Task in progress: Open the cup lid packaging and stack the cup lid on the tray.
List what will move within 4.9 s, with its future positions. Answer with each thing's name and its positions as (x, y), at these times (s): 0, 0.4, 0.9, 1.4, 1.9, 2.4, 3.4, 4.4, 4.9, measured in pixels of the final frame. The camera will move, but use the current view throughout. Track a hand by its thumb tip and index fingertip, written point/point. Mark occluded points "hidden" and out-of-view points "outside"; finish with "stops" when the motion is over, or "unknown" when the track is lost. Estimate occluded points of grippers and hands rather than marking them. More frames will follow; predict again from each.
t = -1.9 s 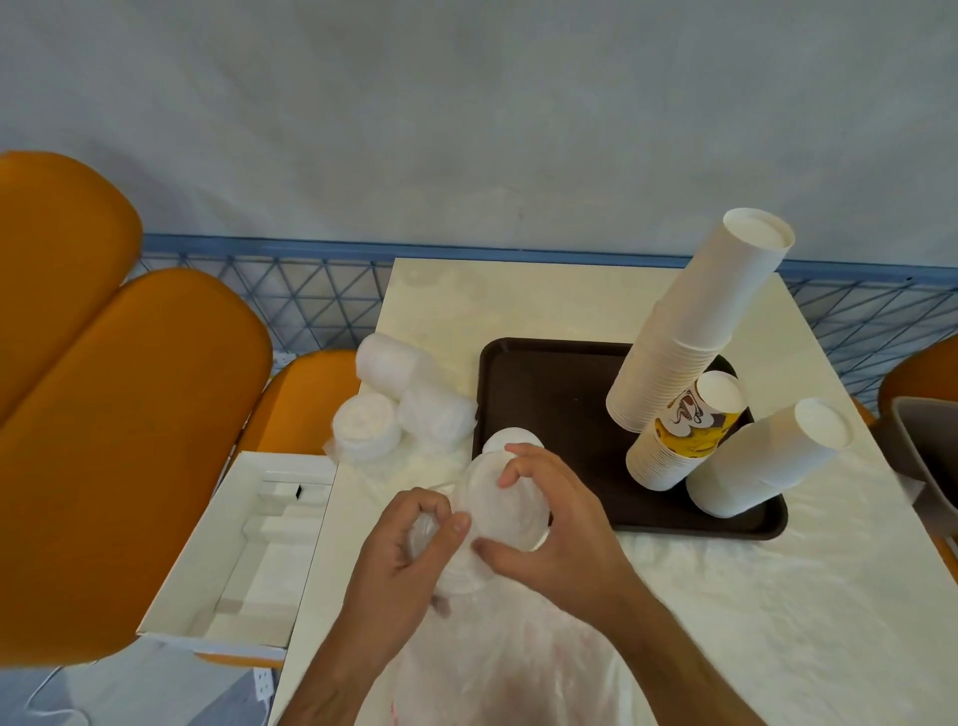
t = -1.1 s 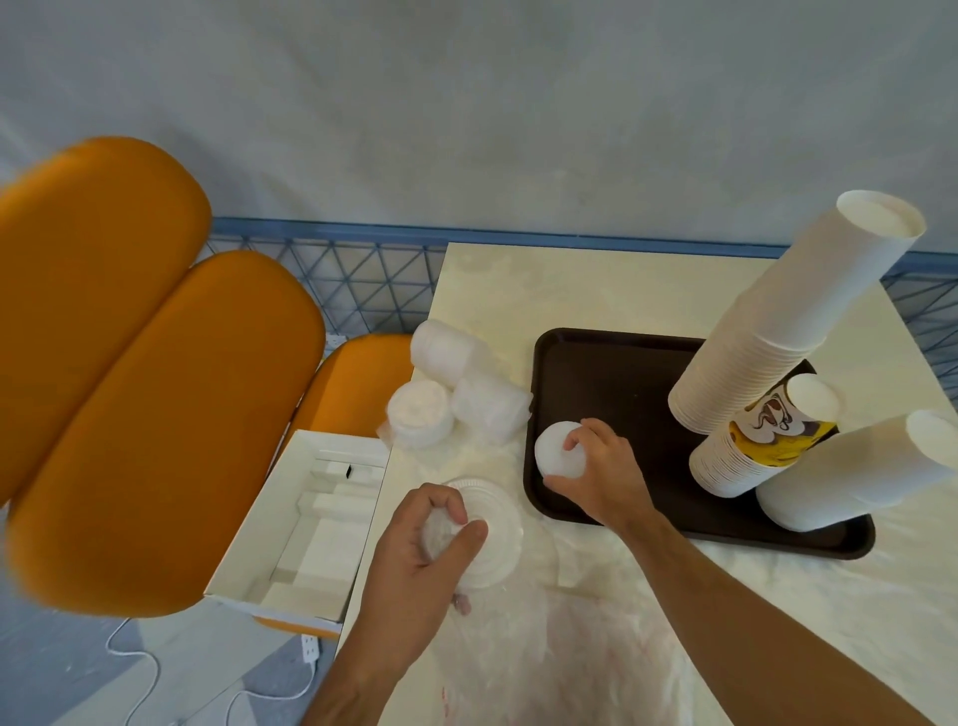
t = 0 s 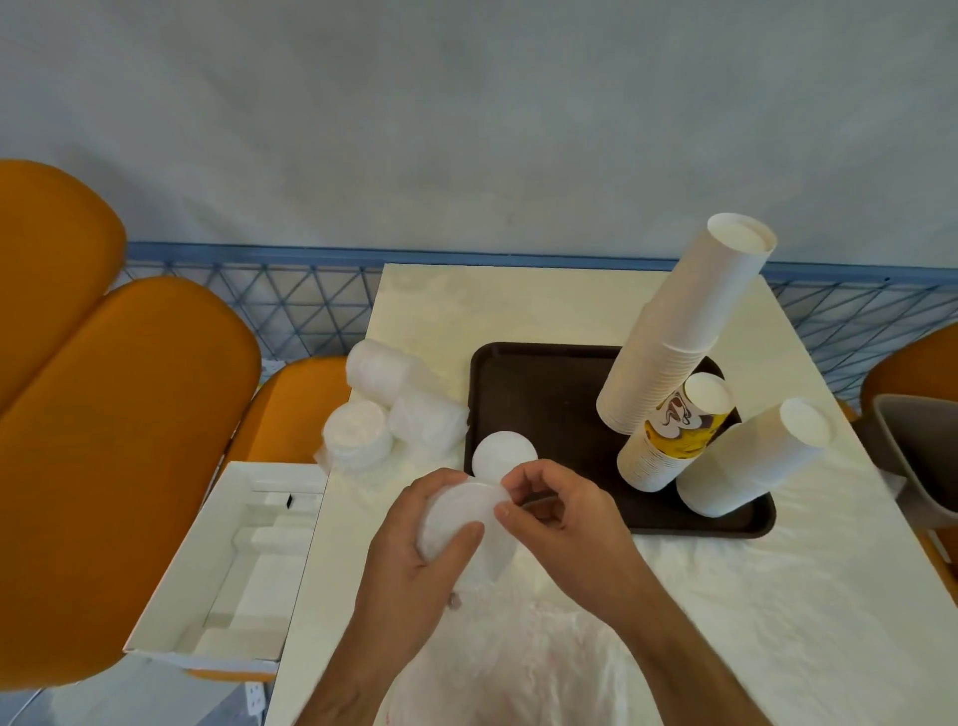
translucent plastic cup lid: hidden hidden (477, 535) (494, 510) (500, 505) (515, 455) (505, 466) (502, 460) hidden
translucent plastic cup lid: hidden hidden hidden hidden hidden (485, 498) (421, 502) (470, 514) (500, 448)
stack of translucent cup lids: (465, 531) (473, 532) (477, 539) (465, 554) (456, 548) (448, 538) (398, 552) (431, 552) (415, 545)
clear plastic lid bag: (479, 581) (488, 582) (491, 588) (479, 591) (468, 595) (460, 584) (420, 586) (448, 597) (437, 591)
left hand: (477, 515)/(456, 475) (486, 510)/(465, 476) (494, 523)/(470, 484) (483, 509)/(461, 529) (464, 520)/(485, 525) (448, 515)/(465, 510) (393, 525)/(408, 523) (444, 530)/(458, 535) (420, 534)/(432, 534)
right hand: (494, 499)/(501, 488) (500, 505)/(516, 488) (507, 507)/(521, 499) (519, 500)/(528, 476) (466, 552)/(494, 474) (510, 454)/(512, 442) (492, 501)/(512, 464) (450, 557)/(471, 503) (487, 479)/(502, 438)

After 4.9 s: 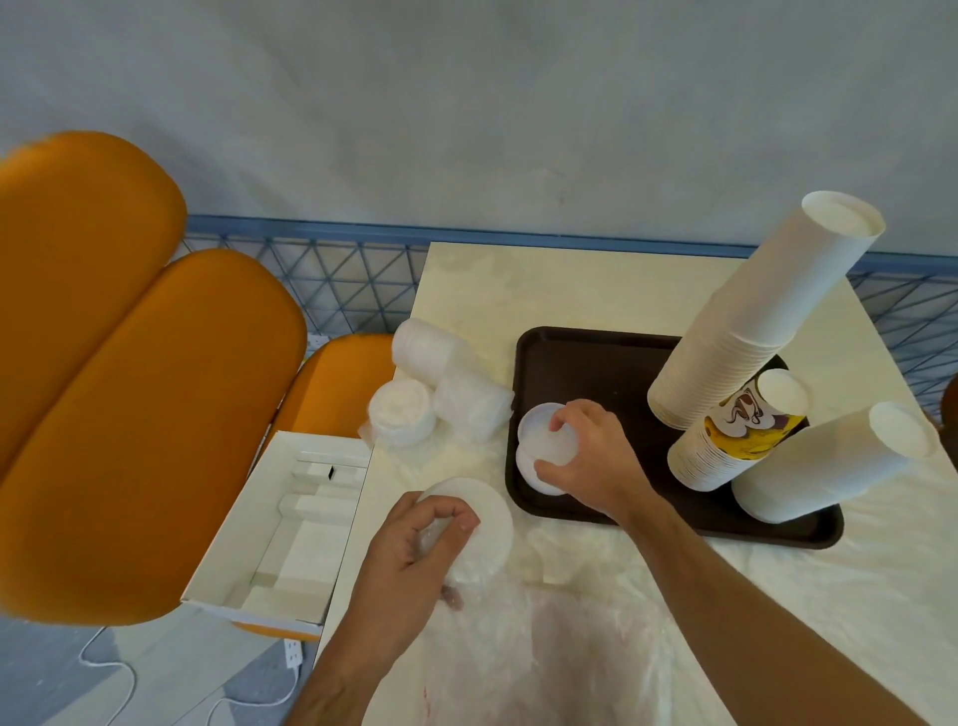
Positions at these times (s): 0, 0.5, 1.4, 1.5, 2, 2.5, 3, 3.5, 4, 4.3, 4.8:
translucent plastic cup lid: (548, 436) (546, 457) (559, 452) (559, 452) (559, 452) (559, 452) (559, 452) hidden hidden hidden hidden
translucent plastic cup lid: hidden hidden hidden hidden (532, 533) (562, 518) (560, 504) (546, 453) (547, 453) (557, 448) (557, 448)
stack of translucent cup lids: (464, 530) (459, 528) (498, 524) (502, 527) (531, 538) (531, 551) (515, 535) (480, 527) (474, 516) (493, 515) (526, 523)
clear plastic lid bag: (485, 578) (481, 576) (512, 582) (518, 586) (545, 600) (546, 605) (534, 589) (500, 569) (495, 568) (507, 573) (536, 583)
left hand: (469, 518)/(482, 520) (467, 516)/(481, 520) (511, 515)/(491, 467) (516, 514)/(500, 472) (557, 520)/(537, 475) (545, 500)/(516, 530) (523, 502)/(522, 518) (483, 500)/(477, 514) (481, 509)/(460, 458) (502, 509)/(483, 459) (542, 511)/(524, 463)
right hand: (532, 467)/(549, 426) (535, 495)/(553, 457) (522, 500)/(516, 481) (533, 502)/(525, 485) (565, 509)/(565, 507) (595, 500)/(586, 494) (536, 547)/(560, 474) (532, 485)/(549, 436) (531, 482)/(552, 431) (530, 474)/(528, 464) (560, 501)/(561, 491)

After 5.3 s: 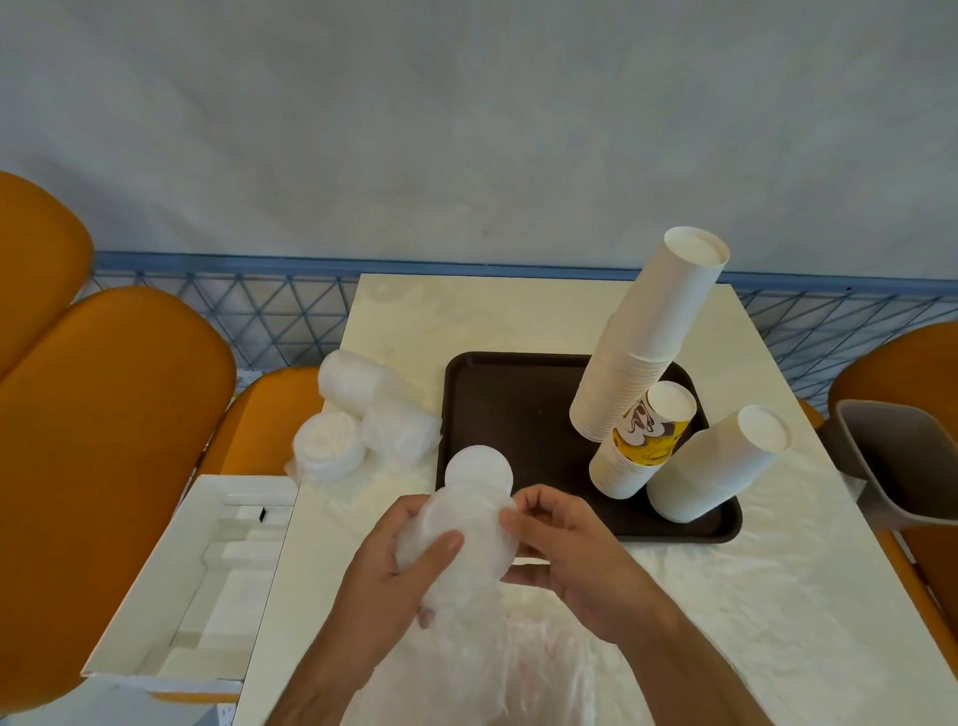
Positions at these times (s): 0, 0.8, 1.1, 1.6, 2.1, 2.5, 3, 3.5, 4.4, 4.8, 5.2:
translucent plastic cup lid: (469, 531) (466, 529) (458, 472) (464, 474) (468, 478) (465, 476) (465, 476) (465, 476) (465, 476) hidden hidden
translucent plastic cup lid: hidden hidden hidden hidden hidden hidden (458, 533) (459, 548) (501, 469) (479, 467) (479, 477)
stack of translucent cup lids: (448, 554) (428, 572) (392, 563) (384, 562) (384, 565) (412, 555) (450, 544) (458, 556) (428, 576) (397, 589) (387, 592)
clear plastic lid bag: (461, 612) (441, 624) (419, 607) (410, 607) (410, 610) (429, 616) (464, 612) (484, 619) (451, 606) (421, 607) (412, 608)
left hand: (467, 526)/(448, 508) (425, 523)/(434, 556) (395, 545)/(393, 518) (388, 542)/(388, 518) (387, 545)/(385, 518) (416, 541)/(400, 504) (446, 537)/(435, 530) (471, 544)/(453, 491) (446, 580)/(444, 554) (414, 586)/(415, 564) (404, 588)/(404, 564)
right hand: (498, 515)/(494, 521) (444, 585)/(459, 512) (451, 519)/(462, 466) (462, 511)/(473, 469) (466, 519)/(478, 479) (447, 501)/(434, 506) (486, 510)/(483, 496) (484, 515)/(487, 522) (521, 469)/(513, 458) (497, 462)/(499, 447) (480, 478)/(500, 446)

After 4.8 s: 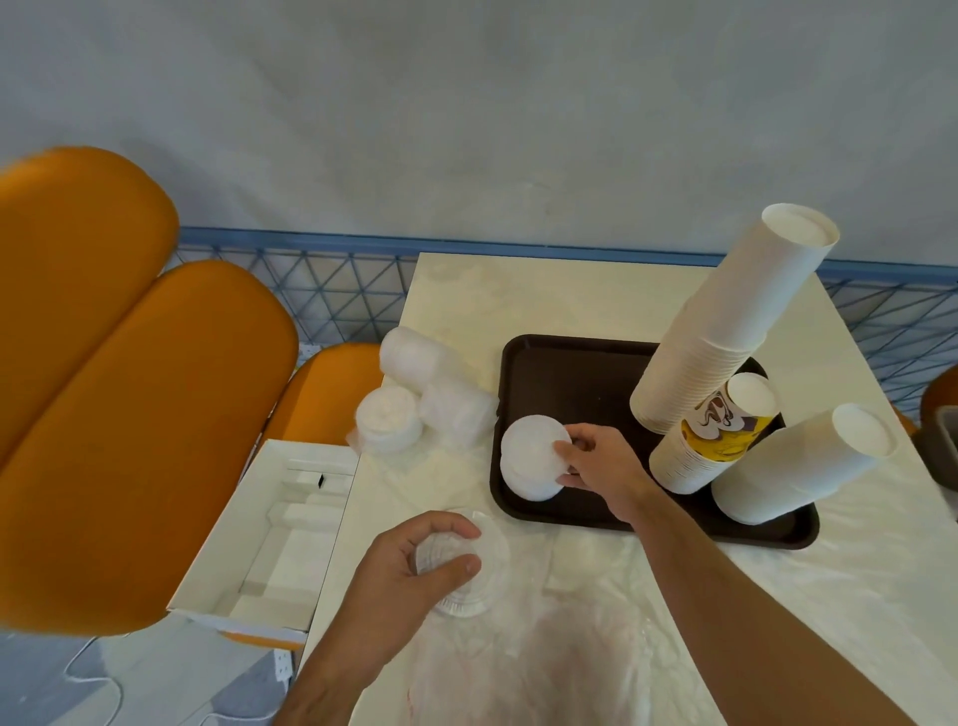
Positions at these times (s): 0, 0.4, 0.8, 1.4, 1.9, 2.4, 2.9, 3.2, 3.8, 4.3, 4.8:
stack of translucent cup lids: (461, 563) (452, 565) (450, 567) (461, 555) (529, 467) (535, 454) stops
clear plastic lid bag: (485, 582) (476, 582) (475, 584) (482, 581) (479, 563) (471, 559) (470, 557) (472, 541) (468, 501) (506, 510) (541, 533)
left hand: (477, 562)/(479, 540) (468, 563)/(470, 539) (467, 565)/(469, 542) (479, 545)/(452, 477) (474, 541)/(470, 511) (458, 541)/(462, 518) (461, 539)/(462, 523) (445, 517)/(445, 523) (384, 448)/(401, 457) (432, 498)/(443, 536) (446, 481)/(466, 517)
right hand: (555, 447)/(556, 432) (537, 462)/(557, 431) (537, 451)/(555, 434) (517, 439)/(512, 439) (560, 468)/(546, 458) (564, 445)/(565, 435) (543, 457)/(558, 433) (553, 439)/(557, 420) (503, 543)/(515, 483) (598, 480)/(622, 486) (641, 521)/(622, 518)

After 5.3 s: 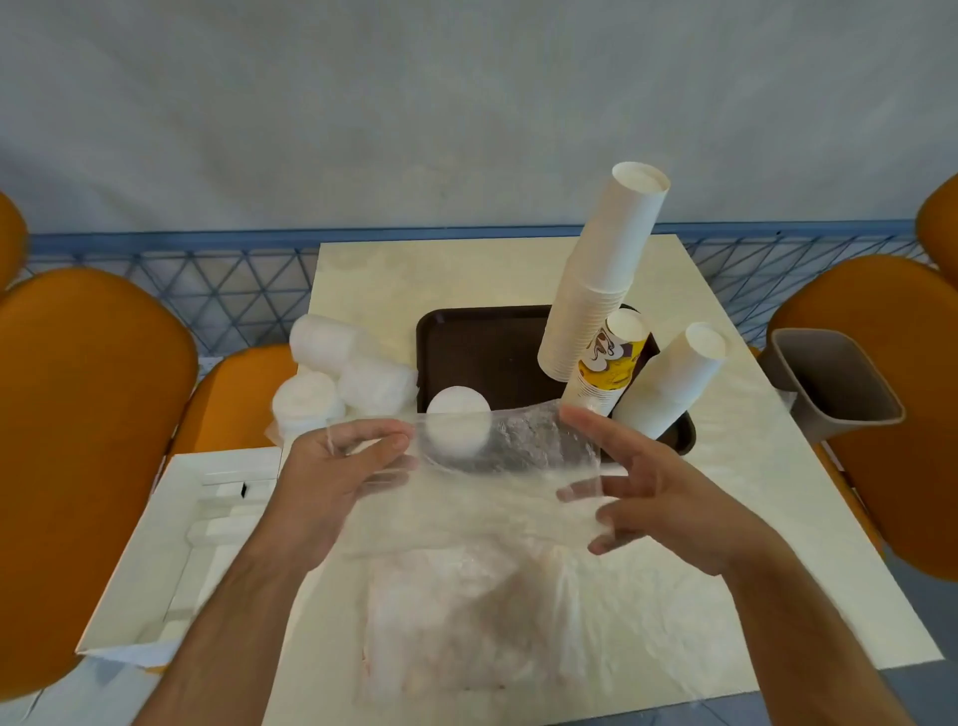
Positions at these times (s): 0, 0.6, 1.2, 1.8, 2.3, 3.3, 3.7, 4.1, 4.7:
clear plastic lid bag: (476, 473) (539, 485) (516, 496) (505, 560) (480, 602) (454, 568) stops
left hand: (400, 437)/(408, 427) (425, 517)/(410, 399) (432, 529)/(402, 456) (411, 630)/(412, 489) (426, 658)/(421, 535) (433, 592)/(427, 519) (312, 406)/(270, 409) (335, 401)/(277, 404) (320, 410)/(277, 408)
right hand: (586, 519)/(560, 414) (608, 546)/(590, 400) (571, 484)/(572, 418) (595, 625)/(556, 464) (500, 613)/(484, 558) (497, 629)/(486, 547) (452, 629)/(438, 555) stops

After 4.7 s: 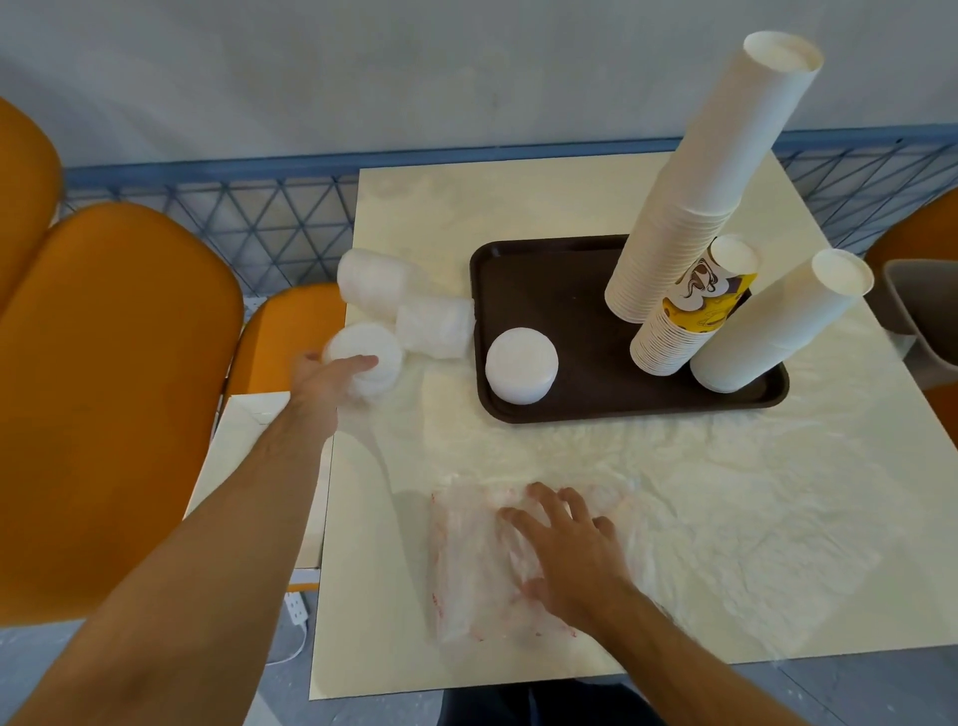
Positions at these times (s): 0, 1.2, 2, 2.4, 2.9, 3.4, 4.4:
short plastic-wrapped pack of cup lids: (364, 359) (465, 349) (599, 306) (640, 291) (627, 278) (622, 261) (623, 267)
left hand: (375, 353)/(329, 351) (412, 271)/(413, 261) (517, 290)/(498, 309) (588, 355)/(574, 406) (666, 354)/(631, 385) (598, 344)/(621, 358) (664, 348)/(627, 375)
right hand: (515, 580)/(502, 503) (491, 379)/(492, 316) (602, 352)/(602, 281) (633, 335)/(620, 263) (618, 310)/(611, 269) (601, 311)/(587, 282) (609, 290)/(602, 251)

